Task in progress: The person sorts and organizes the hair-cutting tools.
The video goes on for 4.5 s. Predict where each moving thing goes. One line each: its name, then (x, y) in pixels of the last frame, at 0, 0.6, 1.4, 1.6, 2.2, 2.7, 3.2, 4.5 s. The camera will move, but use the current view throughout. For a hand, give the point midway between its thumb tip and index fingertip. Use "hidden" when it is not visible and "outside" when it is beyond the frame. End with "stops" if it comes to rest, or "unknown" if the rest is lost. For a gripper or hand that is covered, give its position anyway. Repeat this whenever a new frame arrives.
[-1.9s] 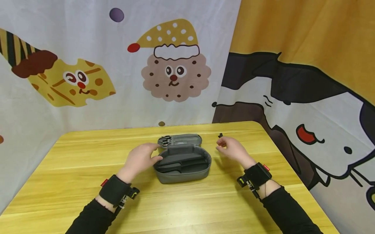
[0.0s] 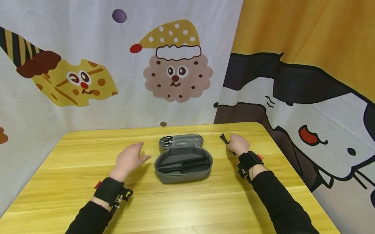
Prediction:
black hair clip: (227, 142) (220, 136) (202, 139) (197, 142) (187, 153) (186, 155) stops
left hand: (147, 150) (162, 146) (176, 144) (181, 144) (186, 153) (185, 157) (182, 156) (176, 155)
right hand: (231, 148) (224, 141) (207, 144) (202, 147) (192, 154) (188, 156) (193, 150) (207, 157)

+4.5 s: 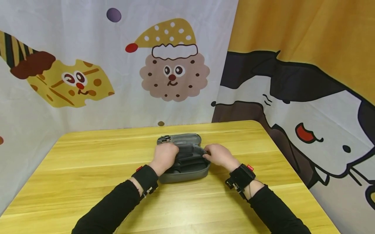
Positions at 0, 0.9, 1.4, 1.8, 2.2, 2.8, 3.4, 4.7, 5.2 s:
left hand: (174, 155) (175, 156) (167, 152) (161, 147) (157, 142) (157, 139) (159, 142) (156, 137) (156, 135)
right hand: (205, 156) (205, 157) (205, 156) (204, 153) (204, 146) (204, 138) (199, 141) (201, 135) (203, 133)

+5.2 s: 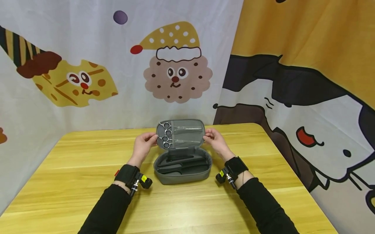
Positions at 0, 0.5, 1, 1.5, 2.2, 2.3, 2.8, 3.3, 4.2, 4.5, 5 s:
gray zippered tool case: (182, 157) (182, 157) (182, 158) (182, 158) (183, 160) (183, 160) (183, 161) (183, 164) stops
left hand: (158, 135) (157, 137) (158, 138) (157, 138) (157, 137) (157, 137) (158, 144) (157, 151) (159, 168) (160, 170) (160, 172)
right hand: (205, 135) (205, 136) (206, 136) (206, 137) (207, 139) (208, 140) (209, 143) (207, 146) (208, 156) stops

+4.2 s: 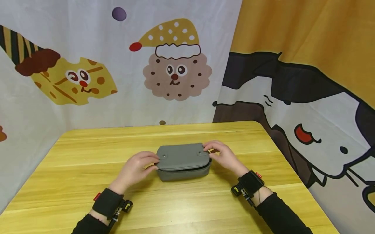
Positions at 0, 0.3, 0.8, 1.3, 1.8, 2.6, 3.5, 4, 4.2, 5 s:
left hand: (159, 166) (160, 168) (160, 170) (160, 170) (161, 167) (180, 161) (189, 161) stops
right hand: (207, 154) (207, 154) (207, 155) (208, 154) (207, 149) (205, 143) (204, 140) (202, 140) (200, 140) (197, 143)

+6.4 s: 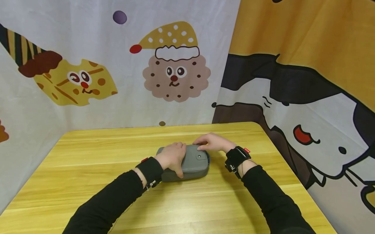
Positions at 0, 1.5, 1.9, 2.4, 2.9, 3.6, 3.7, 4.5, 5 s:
gray zippered tool case: (183, 162) (178, 160) (177, 159) stops
left hand: (187, 160) (176, 155) (175, 153) (175, 148) (170, 152) (173, 153) stops
right hand: (196, 147) (194, 156) (193, 159) (190, 161) (195, 156) (193, 161) (192, 161) (192, 163) (195, 159)

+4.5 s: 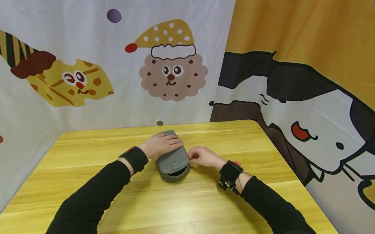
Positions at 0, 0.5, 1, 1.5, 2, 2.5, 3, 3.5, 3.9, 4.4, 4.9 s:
gray zippered tool case: (172, 157) (172, 157) (172, 158) (172, 158) (172, 158) (172, 158) (172, 158) (172, 158) (172, 156) (170, 153) (167, 151)
right hand: (190, 162) (194, 158) (195, 160) (194, 166) (192, 169) (185, 175) (178, 179) (179, 178) (181, 175) (189, 164) (193, 158)

